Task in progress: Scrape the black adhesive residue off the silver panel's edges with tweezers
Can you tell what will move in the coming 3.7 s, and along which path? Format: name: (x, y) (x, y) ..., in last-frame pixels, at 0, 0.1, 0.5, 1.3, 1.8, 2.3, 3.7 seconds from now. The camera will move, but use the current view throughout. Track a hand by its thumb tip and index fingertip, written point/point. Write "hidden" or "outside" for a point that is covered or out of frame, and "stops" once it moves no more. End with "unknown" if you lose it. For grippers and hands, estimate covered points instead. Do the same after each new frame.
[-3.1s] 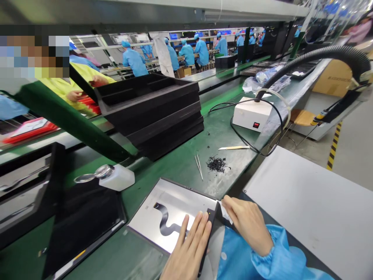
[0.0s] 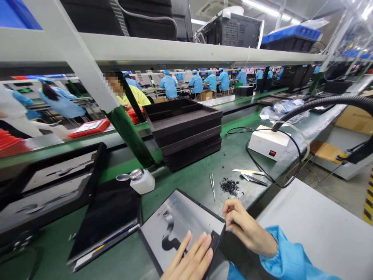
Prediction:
right hand: (230, 223)/(228, 232) (229, 223)/(228, 231) (236, 226)/(234, 231) (231, 220)/(227, 223) (232, 219)/(227, 230) (232, 223)/(231, 231) (231, 222)/(232, 233)

